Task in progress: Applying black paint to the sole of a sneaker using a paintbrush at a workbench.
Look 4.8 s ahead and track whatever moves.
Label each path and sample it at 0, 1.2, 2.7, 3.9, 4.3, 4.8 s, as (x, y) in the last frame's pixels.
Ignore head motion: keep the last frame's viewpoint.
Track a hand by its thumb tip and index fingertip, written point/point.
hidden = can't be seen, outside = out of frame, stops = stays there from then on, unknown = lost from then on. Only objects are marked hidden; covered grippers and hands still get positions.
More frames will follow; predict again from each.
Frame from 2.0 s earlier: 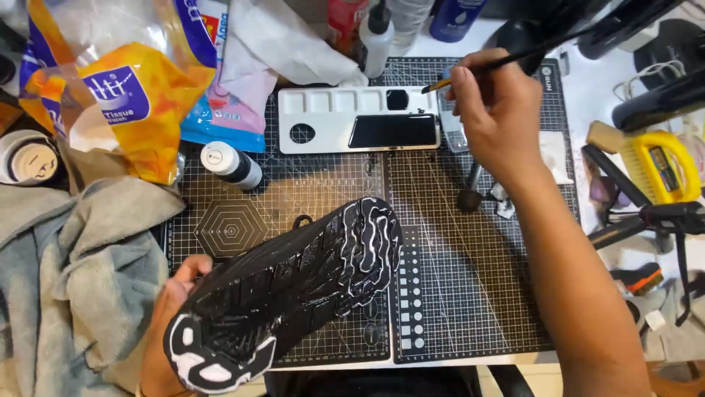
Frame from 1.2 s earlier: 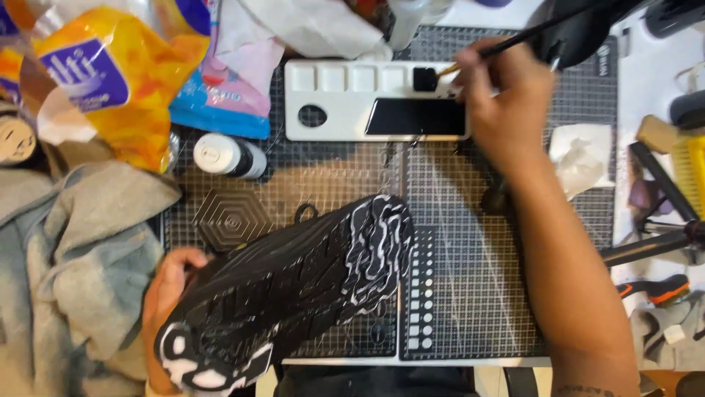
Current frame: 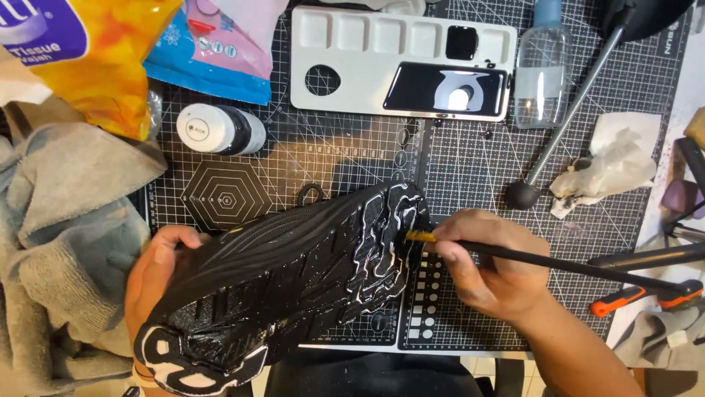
long black paintbrush: (545, 261) (540, 283) (537, 291) (529, 294) (533, 318) (534, 321)
right hand: (443, 251)/(445, 242) (450, 253)/(437, 259) (439, 265)/(432, 267) (449, 266)/(438, 274) (439, 286)/(430, 292) (427, 293)/(425, 288)

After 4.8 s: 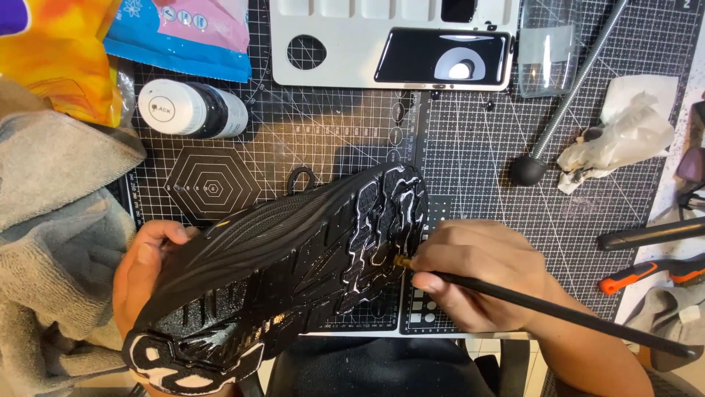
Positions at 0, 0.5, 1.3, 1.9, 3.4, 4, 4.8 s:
long black paintbrush: (540, 305) (519, 333) (493, 330) (494, 320) outside outside (536, 307)
right hand: (422, 278)/(420, 273) (416, 287)/(419, 290) (406, 279)/(411, 269) (399, 295)/(408, 273) outside outside (421, 287)/(411, 270)

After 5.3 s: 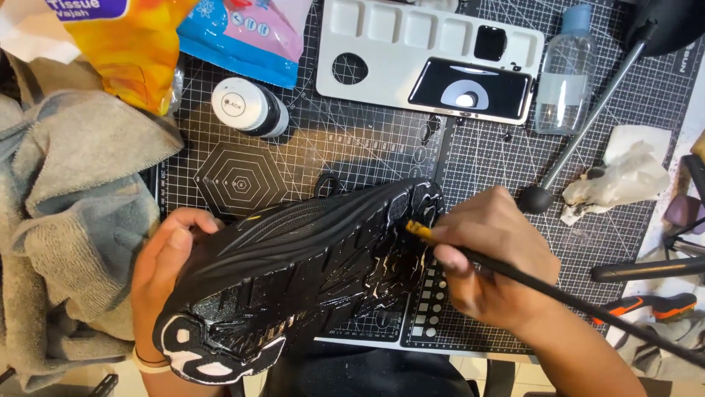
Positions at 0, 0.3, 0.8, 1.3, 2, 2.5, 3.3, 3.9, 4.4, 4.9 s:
long black paintbrush: (549, 290) (541, 306) (509, 337) (496, 328) (505, 318) (496, 328) (526, 283) (541, 281) (543, 272) (527, 294)
right hand: (441, 255)/(432, 258) (439, 268)/(432, 283) (401, 292)/(398, 286) (403, 271)/(412, 264) (417, 260)/(414, 241) (407, 273)/(404, 264) (415, 227)/(417, 221) (417, 227)/(416, 219) (429, 210)/(438, 215) (418, 227)/(426, 224)

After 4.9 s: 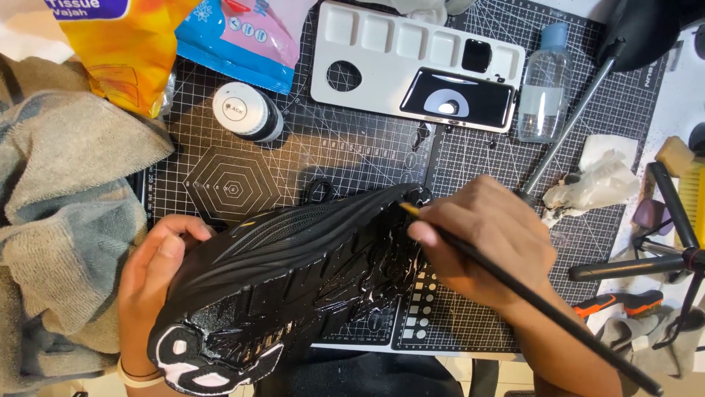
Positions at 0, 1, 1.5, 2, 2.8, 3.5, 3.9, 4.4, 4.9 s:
long black paintbrush: (521, 291) (557, 233) (558, 225) (555, 226) (525, 277) (545, 285) (543, 274) (539, 289) (518, 299)
right hand: (417, 229)/(423, 226) (426, 209)/(438, 210) (431, 201)/(454, 217) (425, 204)/(438, 207) (427, 230)/(421, 213) (437, 239)/(427, 226) (434, 228)/(425, 220) (427, 250)/(415, 251) (419, 237)/(418, 221)

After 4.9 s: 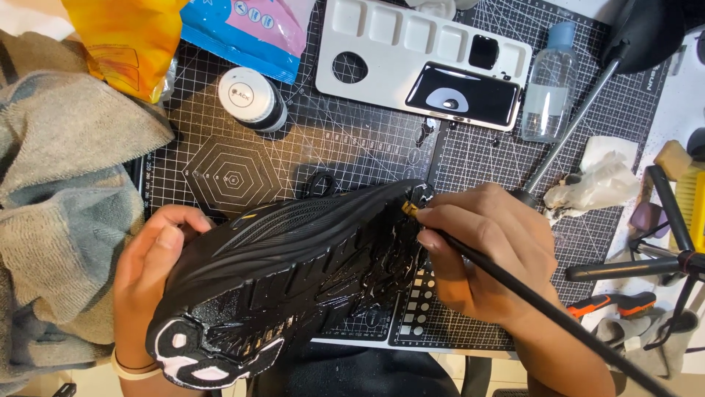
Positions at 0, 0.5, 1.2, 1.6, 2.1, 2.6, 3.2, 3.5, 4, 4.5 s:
long black paintbrush: (529, 296) (528, 299) (539, 310) (533, 308) (528, 294) (542, 303) (543, 283) (506, 334) (495, 336) (518, 320)
right hand: (429, 231)/(427, 215) (425, 239)/(417, 227) (439, 244)/(435, 232) (443, 243)/(430, 244) (441, 228)/(441, 220) (442, 259)/(429, 253) (448, 245)/(433, 250) (431, 276)/(417, 256) (425, 278)/(415, 263) (422, 285)/(411, 270)

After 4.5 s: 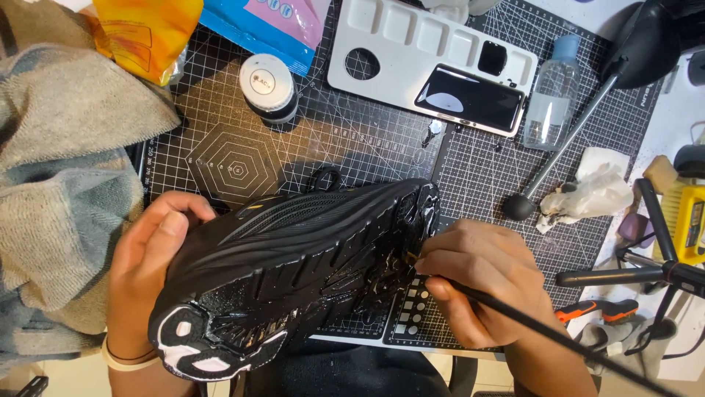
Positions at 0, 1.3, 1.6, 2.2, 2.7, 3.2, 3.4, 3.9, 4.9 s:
black sneaker: (291, 276) hidden (283, 253) (290, 255) stops
long black paintbrush: (529, 321) (646, 65) (633, 56) (588, 286) (563, 276) (553, 294) (541, 307) (545, 304) (549, 290)
right hand: (434, 284)/(421, 269) (586, 56)/(566, 59) (563, 50)/(549, 54) (492, 274)/(468, 267) (450, 251)/(435, 254) (445, 252)/(427, 250) (438, 262)/(427, 247) (448, 247)/(436, 249) (438, 235)/(430, 230)

